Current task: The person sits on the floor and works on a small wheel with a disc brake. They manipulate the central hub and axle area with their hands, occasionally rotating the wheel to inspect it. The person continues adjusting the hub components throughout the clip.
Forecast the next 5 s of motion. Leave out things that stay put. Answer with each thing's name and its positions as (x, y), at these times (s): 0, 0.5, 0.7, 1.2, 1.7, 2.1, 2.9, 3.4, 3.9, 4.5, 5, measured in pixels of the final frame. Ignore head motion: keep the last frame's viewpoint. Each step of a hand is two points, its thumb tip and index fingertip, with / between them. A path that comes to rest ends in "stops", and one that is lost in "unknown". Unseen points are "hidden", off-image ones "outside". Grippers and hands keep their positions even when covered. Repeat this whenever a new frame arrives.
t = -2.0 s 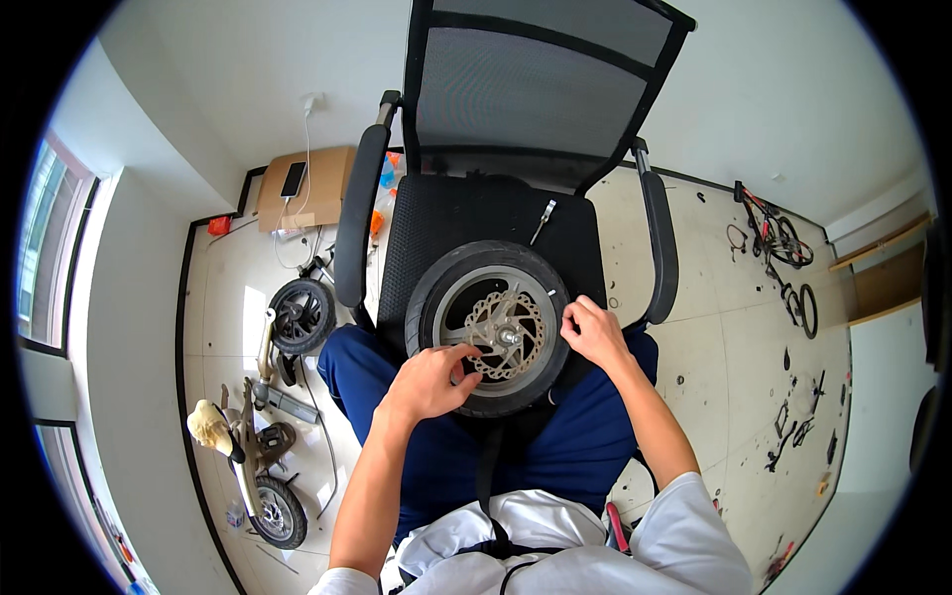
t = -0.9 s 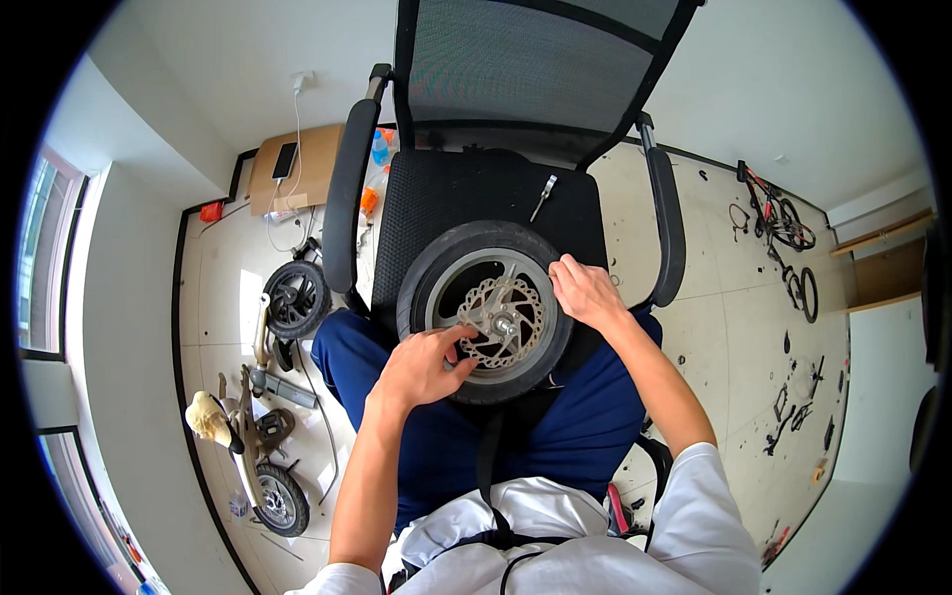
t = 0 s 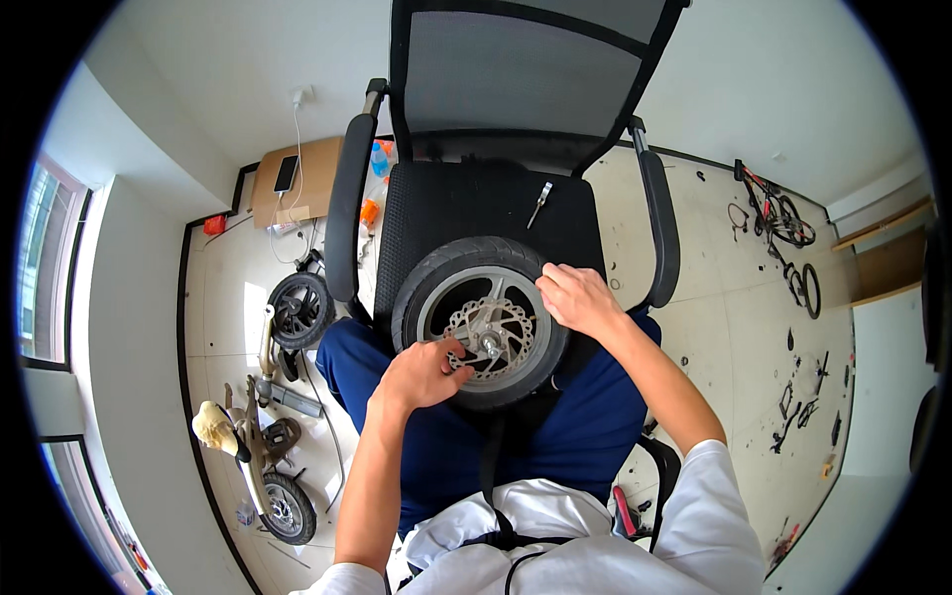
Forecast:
left hand: (468, 374)/(461, 356) (481, 370)/(477, 337) (484, 371)/(470, 347) (480, 373)/(457, 359) (483, 373)/(459, 359) (488, 373)/(468, 350) (472, 370)/(456, 361) (438, 348)/(430, 347) (510, 299)/(505, 292) (500, 294)/(480, 289) (495, 291)/(477, 288)
right hand: (548, 291)/(548, 286) (555, 285)/(559, 281) (562, 289)/(565, 285) (548, 292)/(551, 286) (553, 291)/(560, 293) (555, 287)/(561, 286) (562, 290)/(569, 268) (527, 296)/(520, 287) (512, 290)/(508, 289) (503, 283)/(501, 285) (504, 277)/(499, 285)

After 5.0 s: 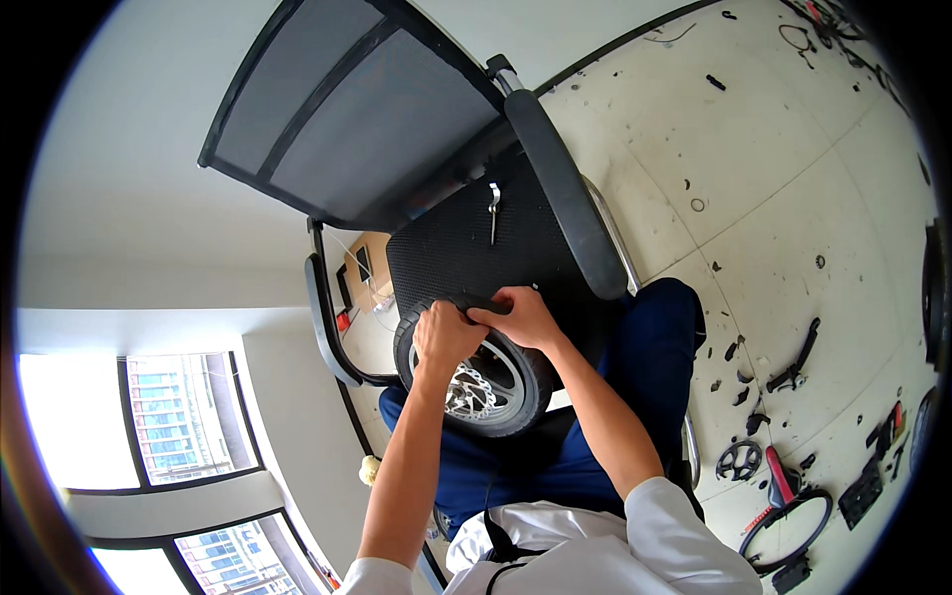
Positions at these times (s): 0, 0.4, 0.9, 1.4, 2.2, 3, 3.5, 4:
left hand: (477, 326)/(463, 329) (469, 331)/(455, 341) (456, 340)/(448, 348) (449, 349)/(445, 358) (450, 363)/(448, 347) (466, 371)/(465, 363) (468, 371)/(465, 360) (445, 364)/(434, 347)
right hand: (470, 315)/(491, 312) (459, 321)/(486, 316) (447, 331)/(476, 321) (439, 339)/(471, 327) (444, 332)/(474, 325) (460, 343)/(483, 322) (463, 337)/(481, 327) (454, 341)/(479, 329)

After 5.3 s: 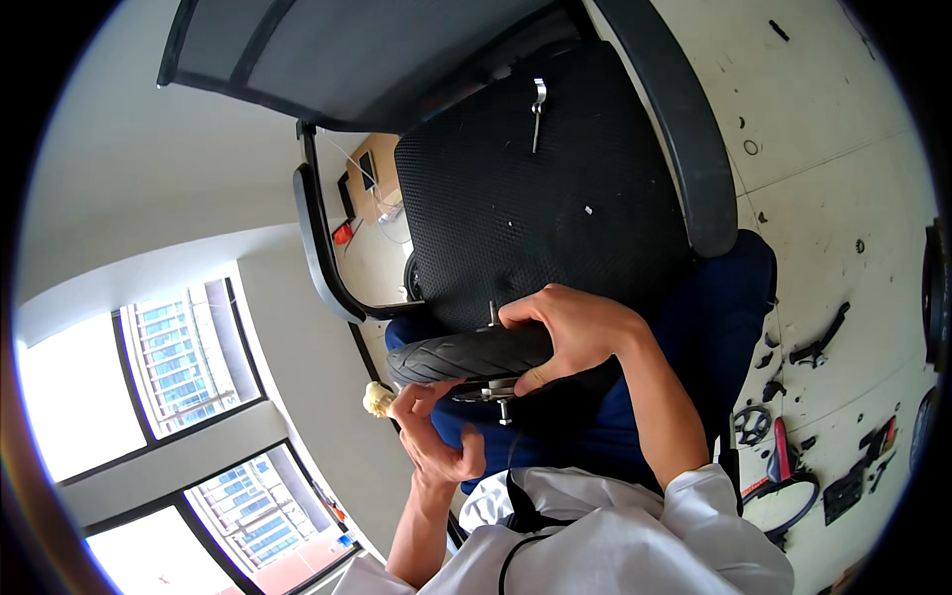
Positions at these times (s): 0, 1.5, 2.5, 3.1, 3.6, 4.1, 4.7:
small wheel with black tire and brake disc: (483, 361) (494, 335) (439, 338) (460, 318) (460, 288) (462, 286) (493, 359)
left hand: (461, 426)/(424, 387) (478, 361)/(468, 323) (434, 373)/(409, 322) (450, 324)/(442, 310) (437, 268)/(436, 262) (457, 299)/(427, 262) (485, 399)/(471, 383)
right hand: (524, 395)/(521, 345) (506, 347)/(517, 288) (456, 357)/(471, 303) (474, 339)/(521, 269) (470, 277)/(501, 215) (497, 280)/(492, 223) (570, 375)/(538, 370)

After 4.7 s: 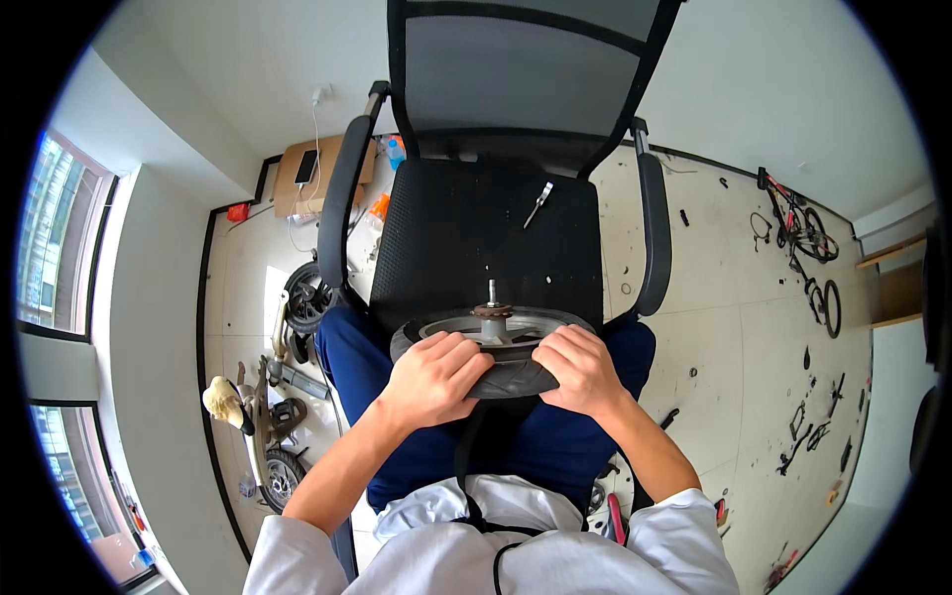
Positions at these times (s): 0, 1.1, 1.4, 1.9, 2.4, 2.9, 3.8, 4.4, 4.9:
small wheel with black tire and brake disc: (495, 350) (496, 357) (495, 360) (491, 369) (490, 367) (493, 362) (442, 274) (447, 283) (460, 289)
left hand: (470, 387)/(485, 360) (488, 408)/(490, 371) (485, 415)/(486, 383) (478, 430)/(492, 400) (480, 425)/(494, 390) (478, 413)/(488, 383) (398, 257)/(376, 263) (393, 281)/(389, 276) (416, 297)/(410, 293)
right hand: (544, 376)/(541, 359) (539, 397)/(534, 371) (538, 406)/(532, 378) (516, 364)/(512, 359) (503, 335)/(506, 332) (562, 321)/(565, 316) (474, 265)/(486, 270) (477, 317)/(487, 323) (487, 295)/(488, 275)

